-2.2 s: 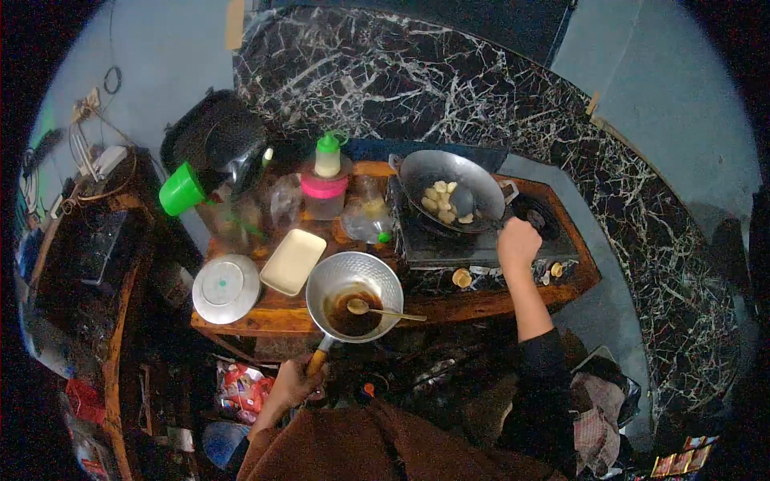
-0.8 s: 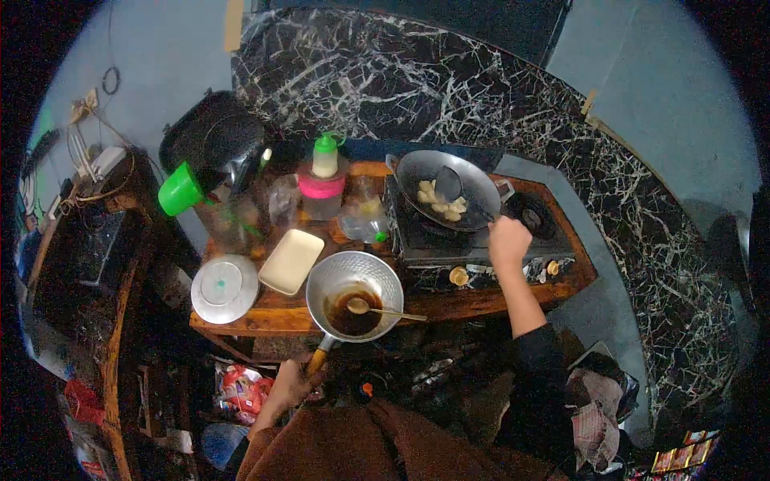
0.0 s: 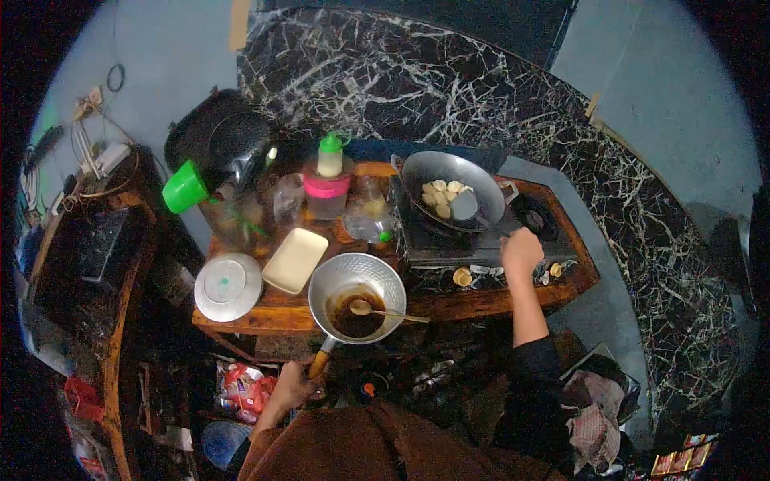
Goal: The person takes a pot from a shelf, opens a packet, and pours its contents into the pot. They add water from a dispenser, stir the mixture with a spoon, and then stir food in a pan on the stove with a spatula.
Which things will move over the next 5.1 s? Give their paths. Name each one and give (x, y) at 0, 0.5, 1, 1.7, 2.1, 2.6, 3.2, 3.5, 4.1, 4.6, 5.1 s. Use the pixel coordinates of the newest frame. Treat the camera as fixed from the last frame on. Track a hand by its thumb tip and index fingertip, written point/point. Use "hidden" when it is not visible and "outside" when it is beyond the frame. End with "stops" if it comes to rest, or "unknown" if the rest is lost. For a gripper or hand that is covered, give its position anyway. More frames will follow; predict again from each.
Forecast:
metal spatula: (482, 221) (477, 210) (482, 209) (496, 220) (495, 214) (489, 211) (488, 200) (483, 196) (483, 197) (482, 194) (470, 194)
right hand: (510, 238)/(514, 243) (506, 239)/(514, 233) (502, 230)/(508, 234) (521, 235)/(526, 235) (520, 237)/(528, 232) (514, 223)/(520, 223) (518, 214)/(519, 218) (502, 212)/(509, 211) (501, 210)/(509, 214) (504, 213)/(513, 211) (494, 212)/(496, 218)

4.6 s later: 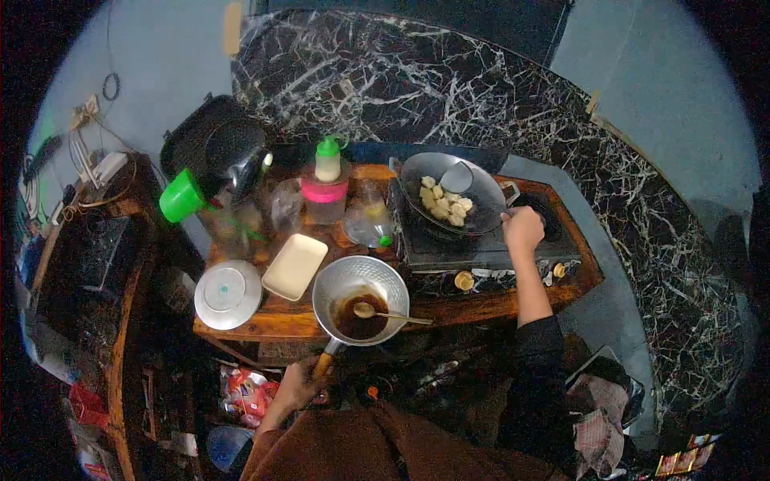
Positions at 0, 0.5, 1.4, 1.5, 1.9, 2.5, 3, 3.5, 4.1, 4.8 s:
silver saucepan with wooden handle: (361, 302) (360, 301) (360, 302) (360, 303) (353, 300) (357, 300) (358, 303) (360, 312) (536, 271) (573, 222)
gold spoon: (387, 315) (386, 314) (387, 317) (386, 317) (380, 314) (385, 313) (386, 318) (394, 329) (553, 292) (582, 237)
metal spatula: (481, 198) (468, 200) (459, 191) (455, 191) (472, 180) (478, 191) (492, 182) (473, 209) (474, 227) (474, 227)
left hand: (328, 375)/(322, 365) (329, 377)/(324, 365) (328, 376)/(322, 365) (328, 376)/(323, 365) (326, 374)/(321, 369) (329, 374)/(325, 366) (324, 382)/(322, 370) (318, 390)/(316, 379) (463, 328)/(465, 316) (555, 256)/(549, 258)
right hand: (505, 216)/(514, 213) (495, 215)/(497, 221) (486, 209)/(487, 213) (486, 208)/(488, 212) (491, 202)/(495, 203) (495, 212)/(503, 214) (506, 211)/(511, 208) (493, 240)/(492, 227) (548, 285)/(548, 289) (585, 260)/(580, 268)

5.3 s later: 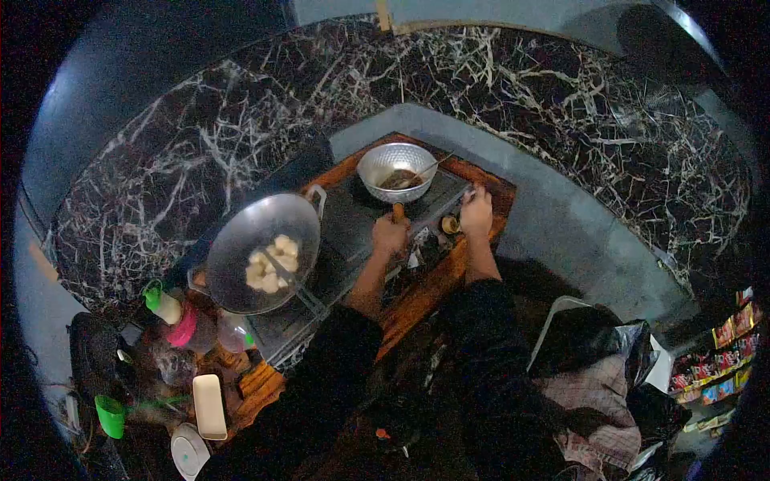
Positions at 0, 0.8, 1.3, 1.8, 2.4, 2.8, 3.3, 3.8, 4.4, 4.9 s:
gold spoon: (427, 168) (458, 156) (473, 161) (469, 173) (435, 176) (408, 220) (410, 257) (402, 273) (400, 291) (402, 293)
left hand: (408, 219)/(406, 224) (415, 209)/(412, 219) (402, 195)/(405, 209) (403, 188)/(406, 199) (441, 197)/(441, 206) (419, 228)/(430, 246) (417, 277)/(435, 292) (409, 294)/(426, 306) (404, 313)/(423, 326) (405, 317)/(424, 326)
right hand: (466, 193)/(476, 184) (479, 169)/(481, 173) (480, 185)/(476, 184) (472, 200)/(467, 200) (444, 221)/(445, 224) (447, 228)/(458, 233) (456, 218)/(455, 220) (449, 225)/(453, 229) (447, 220)/(456, 227) (447, 227)/(451, 226)

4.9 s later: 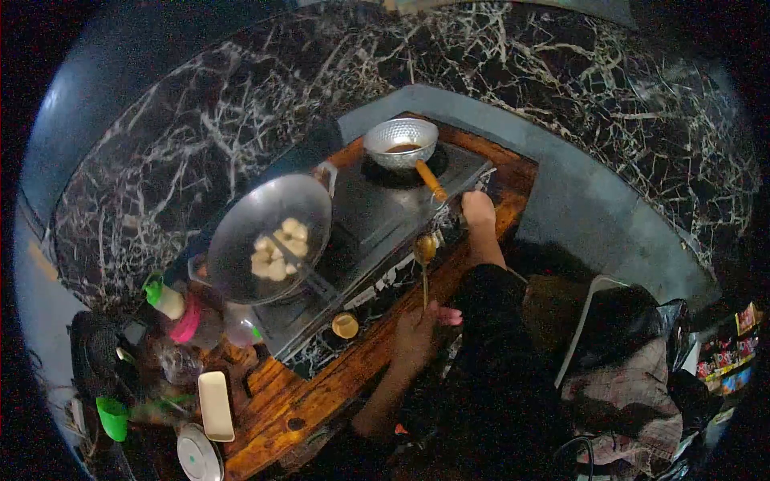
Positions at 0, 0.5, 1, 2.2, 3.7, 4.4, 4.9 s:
gold spoon: (425, 275) (386, 309) (296, 412) outside (254, 472) (249, 476) (248, 480)
metal spatula: (301, 266) (301, 266) (301, 266) (259, 273) (256, 290) (269, 266) (254, 262)
left hand: (431, 301)/(451, 312) (391, 340)/(414, 352) (304, 436)/(336, 442) outside outside outside outside
right hand: (468, 205)/(472, 204) (480, 199)/(485, 196) (424, 296)/(434, 296) (279, 286)/(281, 270) (281, 310)/(288, 307) (298, 289)/(308, 288) (287, 287)/(288, 271)

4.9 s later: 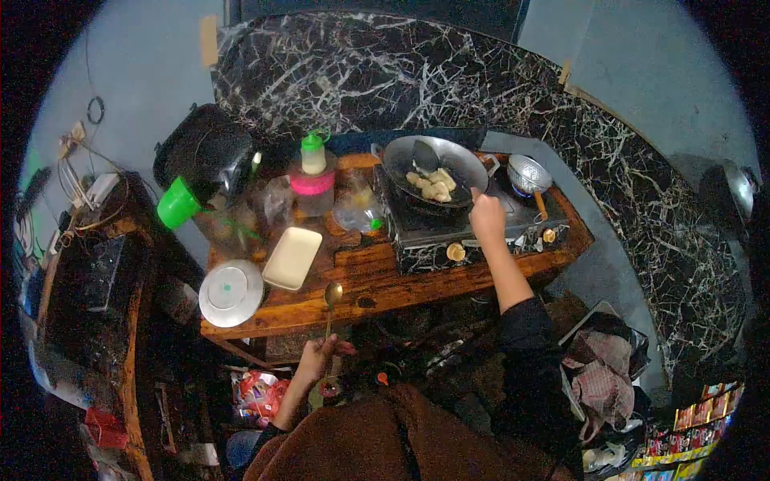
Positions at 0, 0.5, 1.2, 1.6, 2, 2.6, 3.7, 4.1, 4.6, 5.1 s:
metal spatula: (450, 177) (461, 175) (452, 191) (468, 191) (469, 187) (465, 189) (463, 193) (471, 194) (489, 187) (478, 199)
right hand: (478, 200)/(476, 194) (482, 195)/(484, 200) (482, 211)/(475, 200) (497, 212)/(495, 206) (496, 210)/(497, 211) (493, 208)/(489, 205) (496, 218)/(489, 207) (502, 215)/(499, 206) (511, 213)/(512, 219) (503, 219)/(501, 221)

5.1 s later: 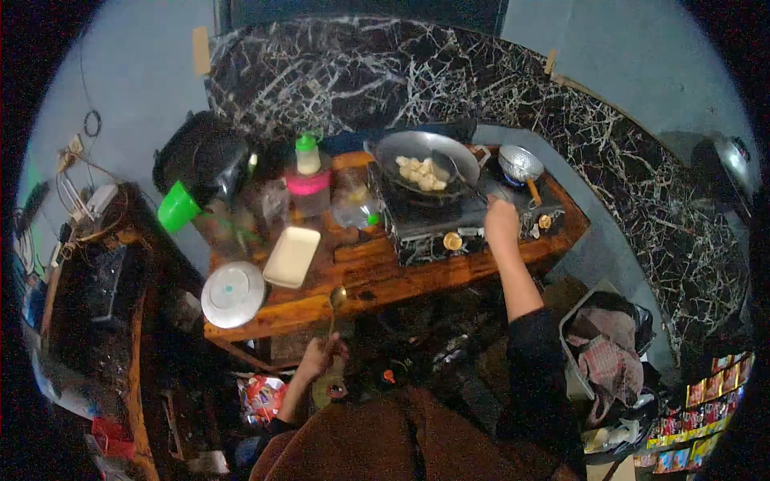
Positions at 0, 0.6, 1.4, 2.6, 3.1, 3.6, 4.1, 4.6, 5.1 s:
gold spoon: (333, 319) (374, 349) (352, 353) (348, 328) (348, 323) (346, 322) (340, 327) stops
metal spatula: (469, 185) (500, 178) (482, 181) (477, 174) (465, 170) (472, 173) (471, 177) (463, 174) (455, 181)
left hand: (338, 334)/(343, 350) (376, 364)/(381, 380) (357, 371)/(364, 386) (347, 343)/(358, 360) (349, 336)/(359, 351) (352, 337)/(355, 351) (343, 340)/(350, 351) stops
right hand: (495, 202)/(494, 204) (520, 193)/(516, 196) (504, 191)/(502, 197) (489, 192)/(486, 196) (483, 193)/(482, 195) (486, 195)/(485, 197) (484, 198)/(484, 200) (482, 194)/(481, 200) (472, 198)/(472, 206)

